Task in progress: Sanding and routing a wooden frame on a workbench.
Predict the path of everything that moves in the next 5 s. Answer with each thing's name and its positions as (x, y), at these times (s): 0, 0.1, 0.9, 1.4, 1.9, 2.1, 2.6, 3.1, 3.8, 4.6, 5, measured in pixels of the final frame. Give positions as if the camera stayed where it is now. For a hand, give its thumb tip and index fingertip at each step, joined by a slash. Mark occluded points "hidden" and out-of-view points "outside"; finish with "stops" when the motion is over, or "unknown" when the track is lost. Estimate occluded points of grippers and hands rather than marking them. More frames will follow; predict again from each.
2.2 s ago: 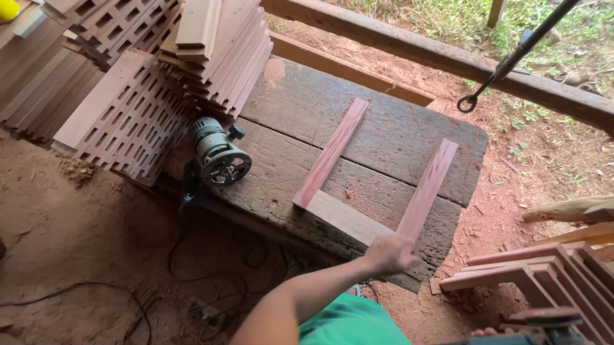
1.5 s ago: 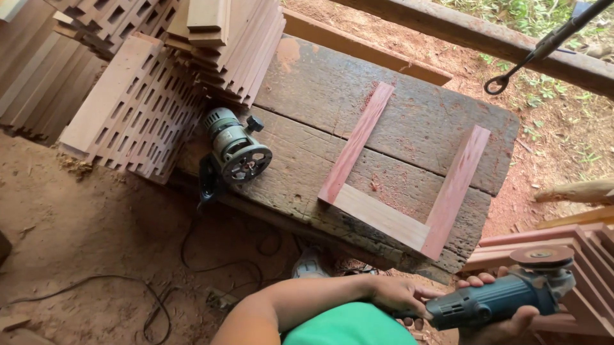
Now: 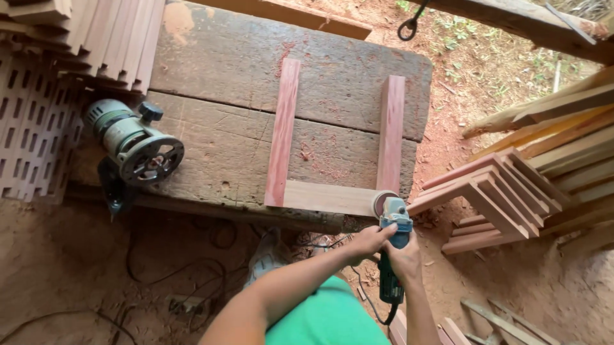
blue angle grinder with sanding disc: (394, 240) (394, 237) (355, 231) (318, 223) (304, 222) (302, 221) (287, 218) (333, 231) (310, 226) (289, 217) (300, 222)
left hand: (392, 227)/(389, 242) (393, 223)/(390, 236) (350, 214)/(347, 228) (311, 211)/(313, 222) (295, 209)/(301, 219) (292, 208)/(299, 218) (277, 208)/(286, 219) (326, 219)/(331, 233) (305, 213)/(307, 222) (280, 211)/(287, 218) (293, 216)/(298, 225)
right hand: (383, 240)/(400, 229) (383, 237)/(399, 228) (340, 234)/(360, 220) (300, 229)/(319, 220) (284, 229)/(306, 221) (283, 228)/(304, 217) (271, 228)/(290, 212) (326, 230)/(340, 223) (292, 224)/(311, 221) (273, 223)/(291, 206) (282, 226)/(301, 209)

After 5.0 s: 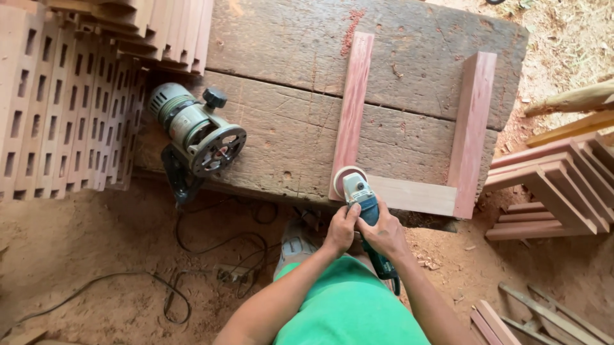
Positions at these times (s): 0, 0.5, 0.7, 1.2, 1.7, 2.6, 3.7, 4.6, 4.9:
blue angle grinder with sanding disc: (366, 213) (389, 216) (404, 219) (445, 233) (482, 240) (491, 247) (414, 223) (372, 213) (391, 216)
left hand: (359, 205)/(360, 213) (382, 211)/(381, 219) (399, 215)/(396, 223) (435, 221)/(426, 227) (476, 228)/(462, 237) (492, 236)/(474, 244) (408, 215)/(403, 224) (364, 208)/(365, 214) (382, 209)/(380, 218)
right hand: (352, 218)/(369, 199) (377, 223)/(392, 201) (392, 226)/(407, 203) (437, 236)/(452, 216) (472, 243)/(484, 225) (486, 247)/(491, 239) (403, 227)/(415, 206) (360, 223)/(372, 199) (379, 221)/(393, 203)

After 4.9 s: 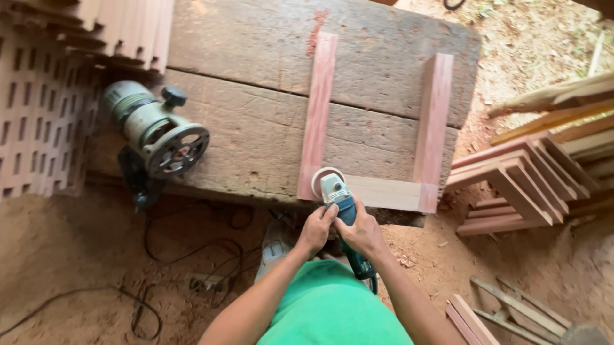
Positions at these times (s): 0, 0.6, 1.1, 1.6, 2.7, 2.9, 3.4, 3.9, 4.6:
blue angle grinder with sanding disc: (345, 213) (410, 220) (445, 224) (448, 233) (346, 207) (337, 206) (321, 203) (358, 213) (338, 212)
left hand: (337, 207)/(338, 216) (404, 211)/(394, 218) (446, 213)/(430, 222) (455, 217)/(444, 232) (338, 198)/(339, 211) (329, 196)/(331, 210) (316, 195)/(320, 209) (349, 199)/(349, 212) (331, 203)/(332, 216)
right hand: (331, 219)/(347, 200) (398, 223)/(413, 205) (434, 225)/(446, 211) (445, 228)/(451, 224) (329, 209)/(348, 195) (320, 208)/(339, 198) (308, 206)/(327, 196) (344, 221)/(358, 205) (325, 217)/(342, 194)

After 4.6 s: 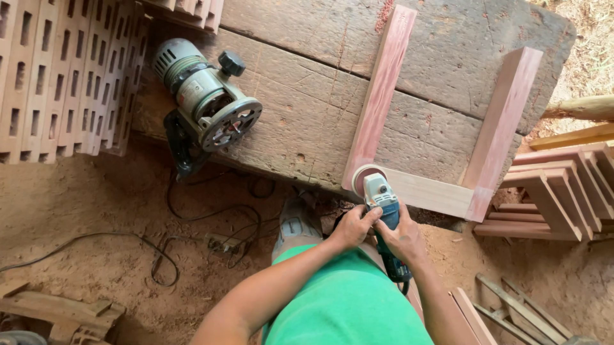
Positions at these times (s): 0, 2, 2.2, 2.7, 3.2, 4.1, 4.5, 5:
U-shaped wooden frame: (422, 193) (381, 135) (371, 119) (355, 88) (359, 84) stops
blue angle grinder with sanding disc: (387, 218) (501, 311) (509, 293) (493, 262) (484, 242) (443, 213) (415, 200) (390, 191)
left hand: (385, 210)/(379, 220) (385, 201)/(403, 182) (367, 185)/(381, 171) (341, 163)/(359, 148) (497, 232)/(478, 239) (456, 199)/(433, 208) (419, 188)/(404, 201) (388, 179)/(381, 194)
right hand: (373, 221)/(392, 199) (483, 310)/(496, 303) (494, 293)/(504, 283) (480, 261)/(496, 246) (480, 240)/(494, 228) (433, 209)/(449, 196) (400, 202)/(417, 187) (372, 195)/(389, 183)

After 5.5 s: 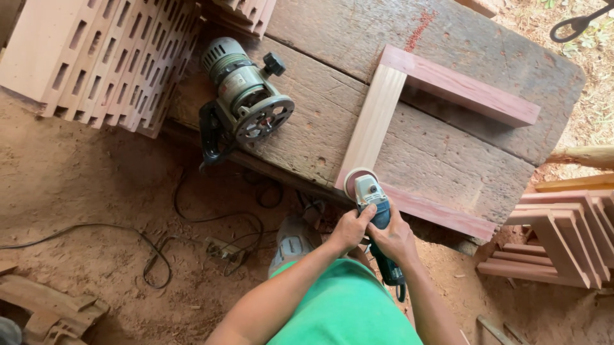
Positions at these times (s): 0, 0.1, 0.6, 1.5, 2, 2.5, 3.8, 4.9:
blue angle grinder with sanding disc: (379, 217) (373, 215) (371, 230) (434, 251) (464, 264) (483, 275) (469, 266) (403, 232)
left hand: (374, 205)/(369, 220) (369, 204)/(364, 218) (372, 224)/(364, 234) (431, 243)/(413, 250) (461, 252)/(439, 261) (483, 265)/(458, 271) (471, 254)/(450, 264) (399, 225)/(389, 238)
right hand: (362, 222)/(380, 204) (356, 223)/(372, 205) (359, 236)/(377, 213) (426, 254)/(442, 236) (457, 263)/(470, 246) (479, 278)/(491, 260) (463, 264)/(479, 245) (387, 236)/(404, 209)

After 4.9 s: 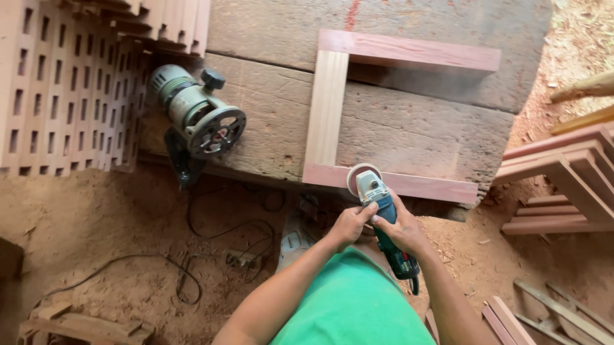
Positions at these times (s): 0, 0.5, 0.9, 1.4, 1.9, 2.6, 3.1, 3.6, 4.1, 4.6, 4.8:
blue angle grinder with sanding disc: (384, 212) (338, 203) (330, 210) (378, 212) (412, 221) (453, 232) (482, 242) (478, 234) (461, 228) (431, 221) (440, 223)
left hand: (378, 205)/(375, 220) (335, 201)/(339, 215) (322, 205)/(326, 218) (371, 204)/(366, 215) (400, 212)/(393, 223) (444, 221)/(428, 230) (476, 229)/(459, 237) (471, 215)/(456, 224) (451, 216)/(439, 227) (419, 212)/(415, 224) (430, 213)/(424, 225)
right hand: (365, 220)/(381, 187) (324, 214)/(338, 181) (314, 221)/(331, 186) (362, 217)/(380, 187) (399, 226)/(415, 196) (444, 234)/(458, 205) (471, 243)/(487, 217) (463, 233)/(477, 208) (458, 225)/(470, 203) (427, 224)/(436, 198) (437, 224)/(446, 198)

